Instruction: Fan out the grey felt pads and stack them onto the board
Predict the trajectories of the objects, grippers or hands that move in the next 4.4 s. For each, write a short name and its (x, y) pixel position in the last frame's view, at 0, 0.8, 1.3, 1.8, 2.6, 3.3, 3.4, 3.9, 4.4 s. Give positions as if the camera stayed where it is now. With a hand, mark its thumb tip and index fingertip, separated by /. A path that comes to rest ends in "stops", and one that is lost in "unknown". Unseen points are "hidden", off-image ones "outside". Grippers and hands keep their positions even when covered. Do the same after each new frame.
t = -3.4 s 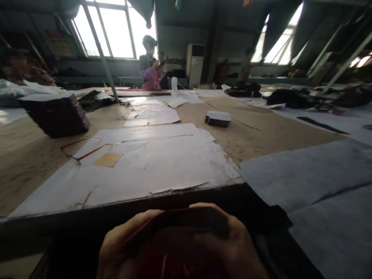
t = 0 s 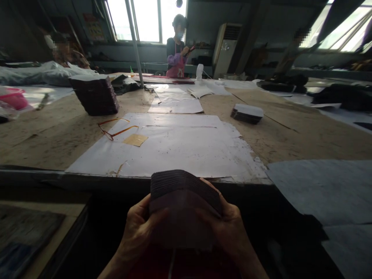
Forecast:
stack of grey felt pads: (183, 211) (188, 206) (194, 184) (195, 183) (188, 184) (194, 186) (195, 183) (199, 185) (201, 192)
left hand: (168, 208)/(168, 196) (172, 200)/(172, 192) (181, 175)/(178, 174) (183, 174)/(177, 170) (177, 174)/(173, 171) (178, 173)/(177, 171) (179, 175)/(177, 173) (175, 188)/(181, 173) (179, 190)/(188, 172)
right hand: (198, 210)/(200, 184) (215, 195)/(207, 186) (219, 173)/(218, 163) (222, 171)/(223, 160) (219, 178)/(216, 168) (215, 185)/(215, 178) (217, 184)/(218, 177) (222, 182)/(224, 175) (224, 180)/(224, 174)

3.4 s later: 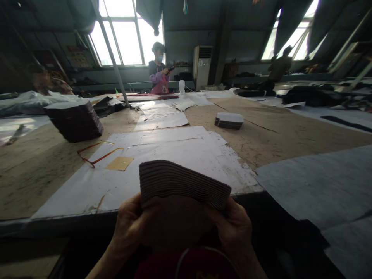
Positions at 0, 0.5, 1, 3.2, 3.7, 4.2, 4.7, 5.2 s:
stack of grey felt pads: (181, 208) (186, 209) (190, 216) hidden hidden (191, 231) (195, 234) (194, 235)
left hand: (163, 202)/(161, 198) (160, 218)/(166, 198) (164, 219)/(173, 195) unknown
right hand: (204, 204)/(206, 194) (209, 201)/(212, 191) (212, 197)/(211, 190) unknown

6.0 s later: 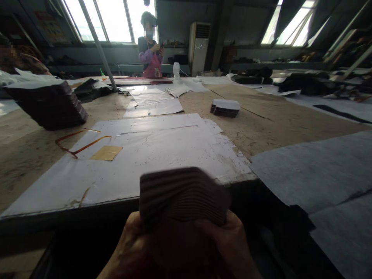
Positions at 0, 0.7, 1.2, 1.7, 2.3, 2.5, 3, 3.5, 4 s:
stack of grey felt pads: (182, 223) (186, 241) (190, 244) (187, 242) (184, 218) (182, 219) (179, 216) (182, 210) (178, 209)
left hand: (170, 223)/(170, 215) (171, 222)/(172, 209) (171, 230)/(177, 214) unknown
right hand: (197, 217)/(197, 197) (197, 223)/(196, 202) (204, 213)/(199, 196) (204, 217)/(203, 193) (200, 214)/(197, 198) (197, 210)/(195, 197) (198, 205)/(194, 200) (204, 203)/(202, 199) (203, 198)/(199, 194)

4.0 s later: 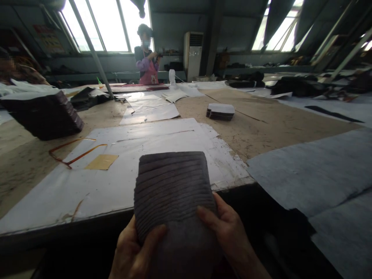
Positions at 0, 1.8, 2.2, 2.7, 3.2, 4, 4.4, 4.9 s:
stack of grey felt pads: (174, 219) (178, 218) (182, 218) (179, 230) (182, 222) (172, 199) (165, 149) (166, 143)
right hand: (200, 205)/(196, 201) (205, 206)/(202, 206) (202, 210)/(204, 205) (200, 213)/(202, 208) (206, 204)/(204, 200) (192, 189)/(191, 177) (175, 130)/(178, 126) (176, 128)/(181, 126)

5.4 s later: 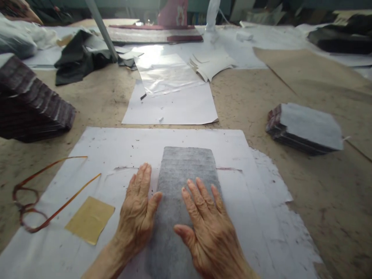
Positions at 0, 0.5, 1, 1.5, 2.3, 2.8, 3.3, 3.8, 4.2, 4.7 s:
stack of grey felt pads: (185, 213) (185, 207) (191, 206) (190, 205) (189, 201) (188, 204) (187, 214) (183, 223) (184, 227) (184, 227)
left hand: (158, 194)/(152, 169) (177, 182)/(171, 160) (174, 164)/(173, 152) (175, 162)/(170, 155) (169, 159)/(158, 161) (169, 159)/(159, 160) (171, 164)/(173, 149) (176, 172)/(179, 154) unknown
right hand: (179, 221)/(182, 189) (186, 200)/(194, 172) (210, 166)/(210, 157) (207, 165)/(208, 156) (210, 159)/(213, 163) (211, 161)/(214, 163) (180, 208)/(188, 177) outside/(153, 255) outside outside

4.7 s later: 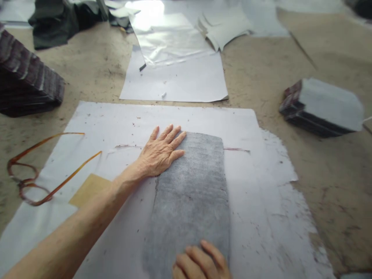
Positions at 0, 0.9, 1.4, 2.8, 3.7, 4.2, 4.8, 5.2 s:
stack of grey felt pads: (191, 201) (193, 170) (191, 161) (191, 158) (190, 159) (189, 162) stops
left hand: (183, 150)/(185, 132) (183, 129)/(175, 125) (189, 121)/(194, 113) unknown
right hand: (187, 260)/(183, 246) (212, 146)/(219, 153) (187, 189)/(185, 176) (171, 195)/(173, 177) (162, 207)/(170, 183) (171, 180)/(179, 154) (173, 194)/(180, 168) (180, 183)/(185, 162)

